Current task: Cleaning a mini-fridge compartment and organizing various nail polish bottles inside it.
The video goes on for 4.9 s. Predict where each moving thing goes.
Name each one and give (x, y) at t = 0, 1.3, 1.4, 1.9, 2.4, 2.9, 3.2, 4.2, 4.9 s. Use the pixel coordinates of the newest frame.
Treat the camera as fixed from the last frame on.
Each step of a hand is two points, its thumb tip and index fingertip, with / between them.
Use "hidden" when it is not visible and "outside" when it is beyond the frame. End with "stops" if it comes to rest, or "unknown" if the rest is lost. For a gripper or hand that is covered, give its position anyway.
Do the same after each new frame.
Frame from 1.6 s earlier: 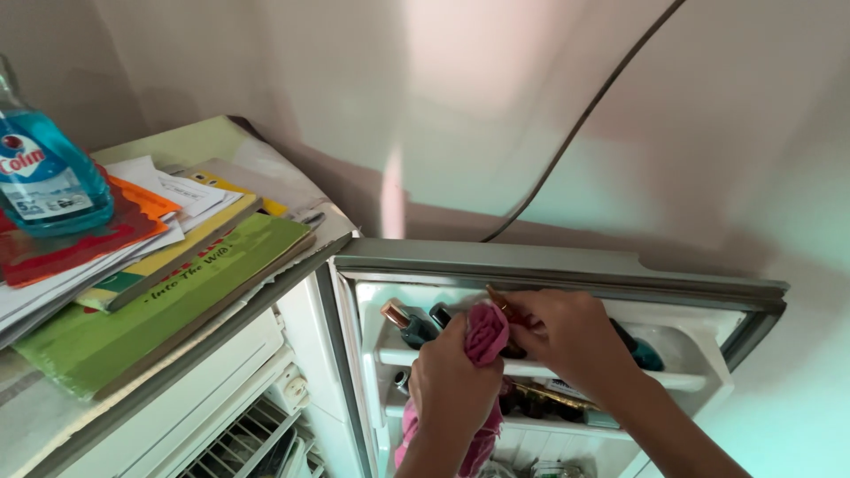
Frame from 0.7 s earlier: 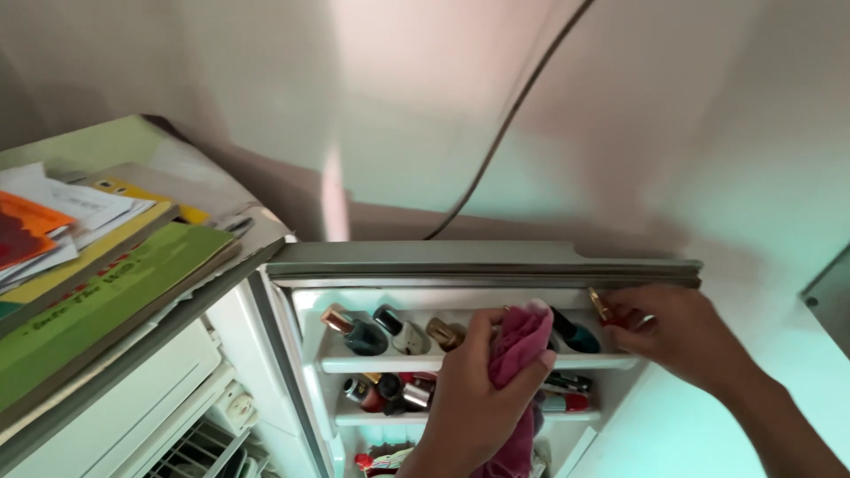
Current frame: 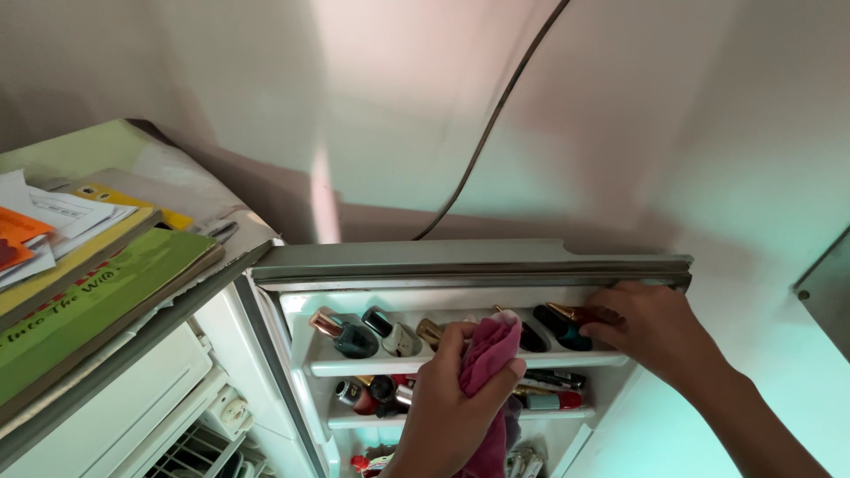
pink cloth: (489, 378) (287, 473) outside (411, 443) (422, 441) (434, 440) (428, 447) (439, 398) (454, 403)
grey nail polish with black cap: hidden outside (52, 431) (427, 397) (435, 440) (453, 320) (463, 320) (499, 321) (507, 317)
right hand: (581, 331)/(587, 306) outside (117, 425)/(67, 381) (423, 426)/(431, 389) (443, 438)/(434, 415) (467, 327)/(448, 305) (445, 353)/(423, 324) (515, 329)/(489, 305) (569, 321)/(561, 305)

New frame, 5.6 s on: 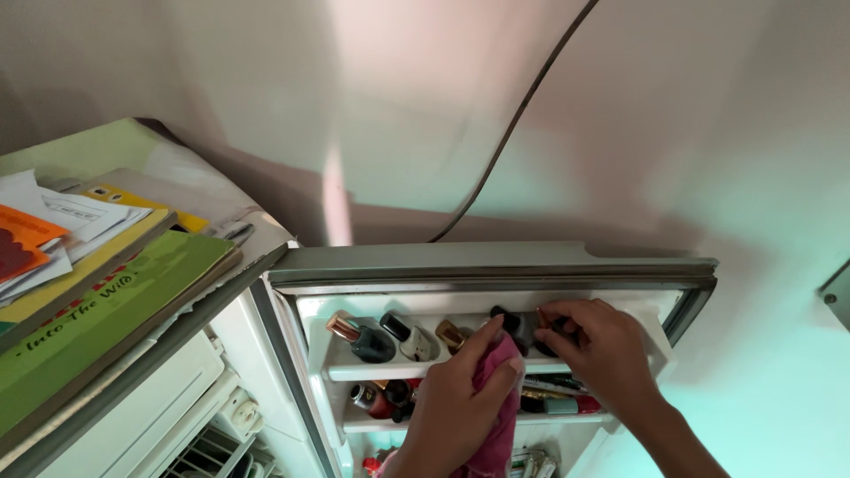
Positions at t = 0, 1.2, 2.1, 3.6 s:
pink cloth: (497, 398) (502, 402) (438, 446) (443, 439)
grey nail polish with black cap: (509, 321) (519, 324) (468, 316) (472, 331)
left hand: (516, 363)/(499, 317) (515, 370)/(485, 317) (463, 393)/(443, 324) (464, 386)/(447, 315)
right hand: (541, 337)/(548, 309) (533, 331)/(538, 305) (466, 329)/(460, 299) (564, 322)/(567, 302)

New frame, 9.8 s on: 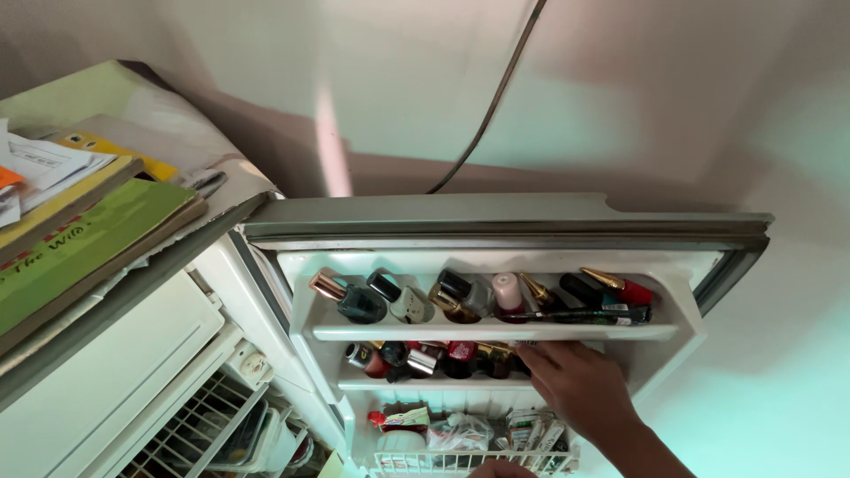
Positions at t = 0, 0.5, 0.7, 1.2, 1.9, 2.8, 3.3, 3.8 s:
pink cloth: hidden (523, 459) (517, 456) (499, 445) (503, 446) (519, 448) (515, 436) hidden
dark green henna cone: (591, 315) (591, 315) (591, 315) (591, 315) (591, 315) (549, 315) (554, 301) (400, 299)
gold henna cone: (498, 349) (506, 350) (505, 350) (511, 358) (620, 366) (579, 325) (570, 316) (426, 331)
right hand: (535, 376)/(520, 346) (532, 373)/(527, 353) (533, 371)/(529, 353) (538, 374)/(535, 355) (621, 373)/(632, 356) (608, 339)/(581, 307) (601, 338)/(595, 303) (468, 338)/(453, 297)

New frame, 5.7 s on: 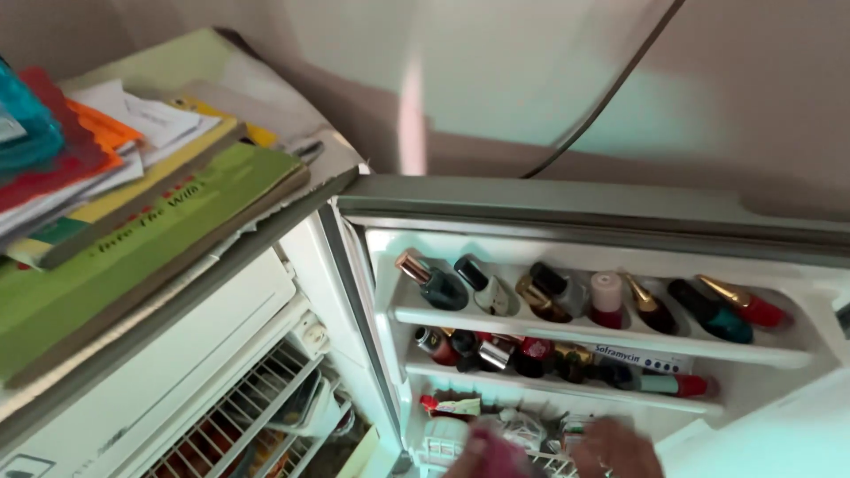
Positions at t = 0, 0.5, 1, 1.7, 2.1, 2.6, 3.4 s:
pink cloth: (498, 455) (464, 475) (487, 471) outside outside outside (506, 458)
black nail polish with silver cap: (499, 353) (500, 357) (483, 365) (499, 380) (502, 445) (482, 433) (488, 378)
left hand: (473, 440)/(494, 429) (424, 457)/(448, 450) (457, 440)/(484, 435) (478, 448)/(491, 430) (513, 473)/(524, 456) (479, 449)/(497, 440) (483, 380)/(506, 384)
right hand: (572, 433)/(585, 414) (507, 381)/(516, 357) (512, 391)/(515, 361) (533, 399)/(543, 372) outside/(530, 447) (524, 389)/(523, 368) (533, 385)/(530, 365)

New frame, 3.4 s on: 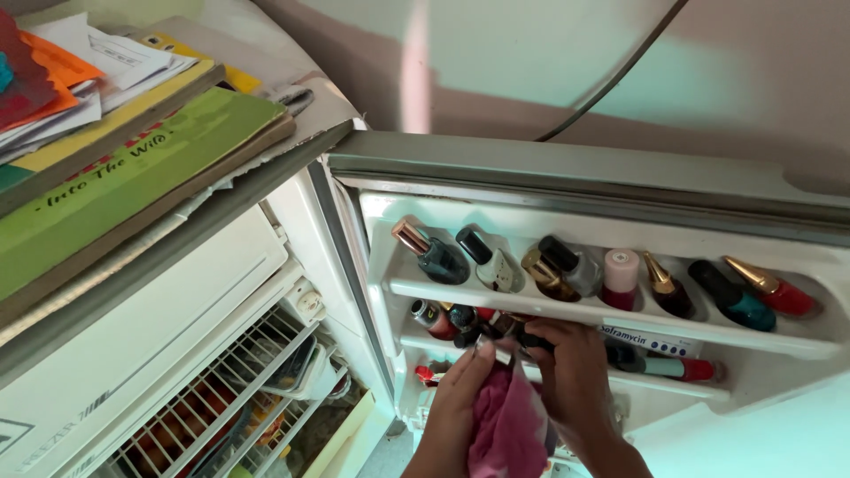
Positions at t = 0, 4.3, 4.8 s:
black nail polish with silver cap: (495, 352) (7, 253) (112, 234)
right hand: (535, 350)/(533, 330) (65, 320)/(107, 282) (196, 281)/(220, 222)

